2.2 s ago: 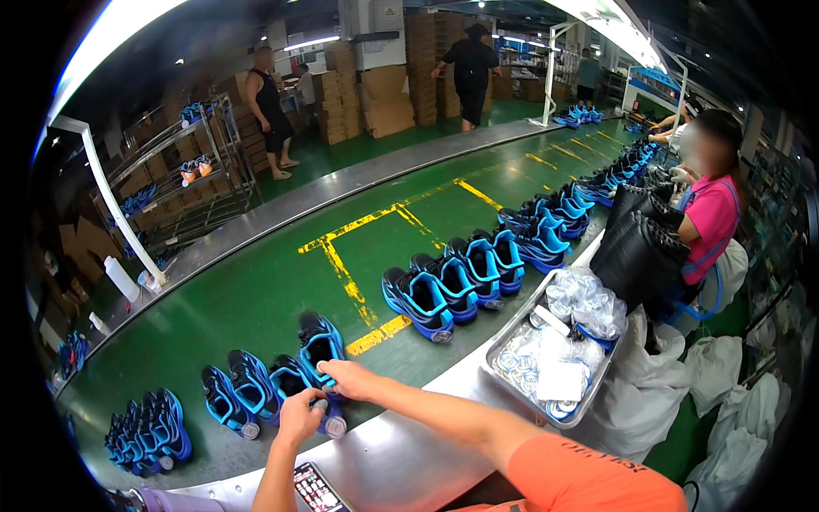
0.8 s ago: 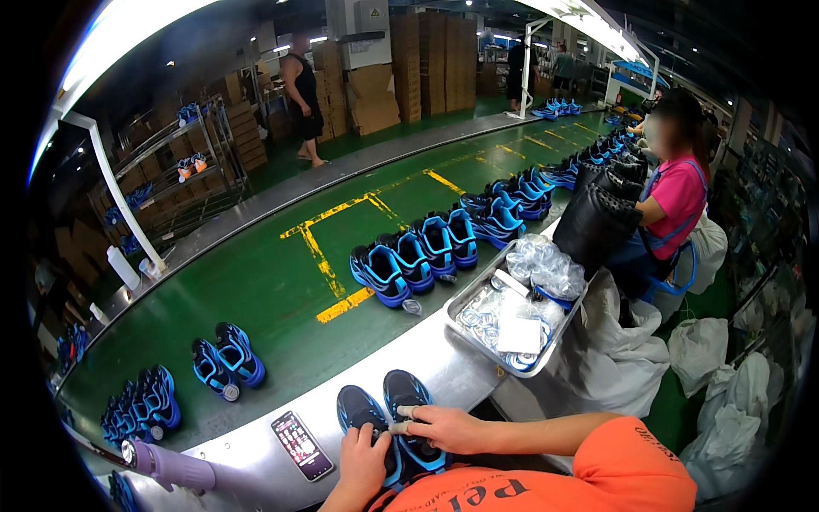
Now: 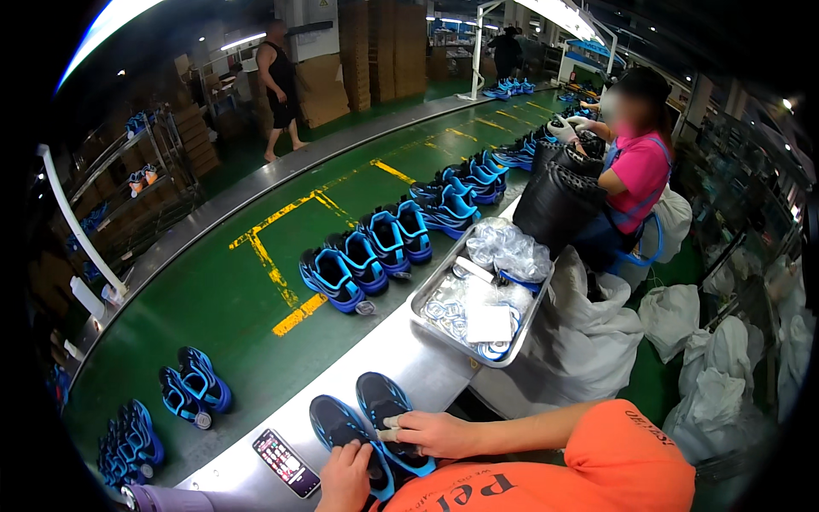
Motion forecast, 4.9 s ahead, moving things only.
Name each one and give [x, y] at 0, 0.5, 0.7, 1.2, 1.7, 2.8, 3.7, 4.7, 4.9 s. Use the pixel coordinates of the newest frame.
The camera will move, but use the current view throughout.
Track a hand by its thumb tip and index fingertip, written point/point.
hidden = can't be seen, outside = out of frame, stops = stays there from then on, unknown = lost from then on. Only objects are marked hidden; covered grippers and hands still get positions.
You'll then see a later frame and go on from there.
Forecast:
black and blue sneaker: [348, 442] [352, 435] [350, 435] [353, 430] [359, 427] [366, 408] stops
black and blue sneaker: [392, 421] [396, 419] [395, 417] [403, 410] [400, 409] [409, 395] [412, 384] stops
left hand: [362, 466]/[367, 443] [372, 458]/[368, 433] [366, 450]/[363, 439] [371, 448]/[375, 434] [379, 442]/[377, 431] [417, 428]/[425, 422] [426, 405]/[434, 397] stops
right hand: [419, 450]/[382, 434] [399, 439]/[378, 433] [400, 435]/[387, 429] [404, 427]/[394, 416] [405, 423]/[401, 410] [409, 412]/[399, 406] [421, 395]/[404, 387] [428, 386]/[399, 374] [426, 393]/[402, 379]

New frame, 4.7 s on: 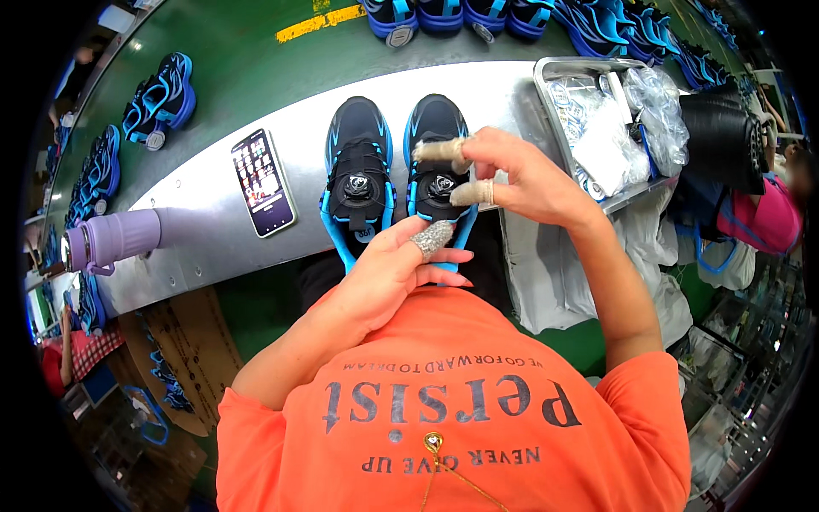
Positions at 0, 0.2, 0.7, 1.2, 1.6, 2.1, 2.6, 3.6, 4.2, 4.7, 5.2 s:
black and blue sneaker: [357, 179] [357, 179] [357, 179] [357, 179] [357, 179] [366, 184] [374, 188] [374, 183] [363, 171] [195, 40] [208, 64]
black and blue sneaker: [438, 175] [439, 178] [439, 180] [439, 177] [442, 175] [439, 178] [433, 162] [433, 162] [433, 162] [262, 51] [249, 53]
black and blue sneaker: [390, 15] [390, 15] [390, 15] [390, 15] [390, 15] [390, 15] [390, 15] [390, 15] [390, 15] [390, 15] outside
black and blue sneaker: [439, 12] [439, 12] [439, 12] [439, 12] [439, 12] [439, 12] [439, 12] [439, 12] [439, 12] [439, 12] [372, 12]
left hand: [444, 232]/[460, 222] [443, 231]/[459, 224] [425, 226]/[468, 202] [428, 251]/[442, 249] [448, 228]/[459, 222] [382, 198]/[377, 163] [380, 201]/[374, 156] [375, 204]/[384, 164] [428, 268]/[438, 233] [231, 58]/[237, 72] [349, 43]/[339, 34]
right hand: [459, 199]/[432, 158] [450, 204]/[431, 165] [452, 235]/[469, 164] [478, 218]/[470, 176] [449, 203]/[434, 169] [444, 137]/[434, 118] [356, 136]/[348, 100] [365, 128]/[350, 96] [373, 196]/[367, 173] [420, 43]/[417, 23] [381, 41]/[391, 31]

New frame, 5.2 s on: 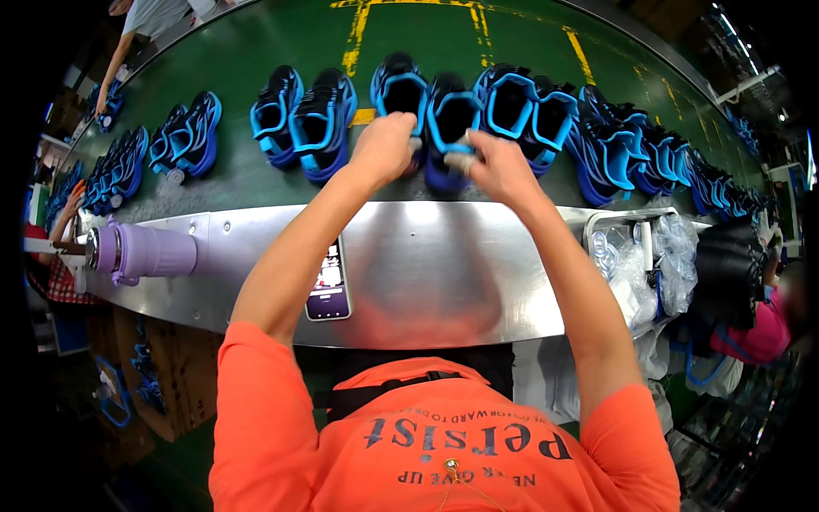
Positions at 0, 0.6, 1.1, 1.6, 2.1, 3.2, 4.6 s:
black and blue sneaker: [399, 102] [420, 297] [423, 298] [424, 295] [428, 296] [445, 294] [461, 291]
black and blue sneaker: [452, 128] [477, 297] [480, 304] [483, 301] [486, 305] [496, 299] [503, 295]
left hand: [420, 151]/[412, 136] [410, 327]/[410, 294] [408, 334]/[437, 323] [435, 343]/[453, 311] [438, 309]/[439, 292] [449, 316]/[461, 286] [504, 340]/[509, 333]
right hand: [453, 163]/[463, 152] [500, 331]/[501, 296] [491, 353]/[480, 329] [487, 373]/[478, 339] [505, 321]/[498, 299] stops

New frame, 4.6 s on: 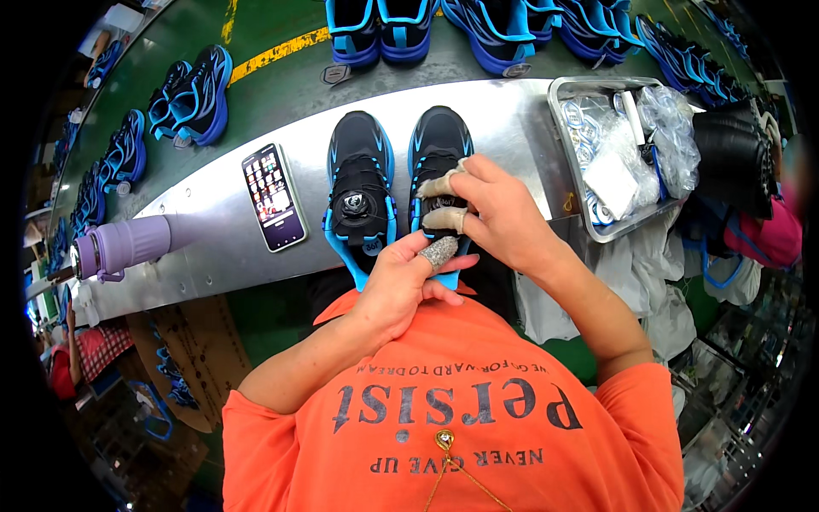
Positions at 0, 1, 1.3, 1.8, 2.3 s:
black and blue sneaker: [360, 195] [360, 195] [370, 197] [372, 194] [379, 195]
left hand: [447, 244]/[459, 235] [427, 255]/[428, 235] [381, 218]/[386, 181] [391, 224]/[385, 177] [396, 219]/[382, 180]
right hand: [443, 227]/[428, 193] [444, 200]/[443, 174] [362, 159]/[353, 117] [347, 158]/[339, 125] [352, 156]/[343, 126]

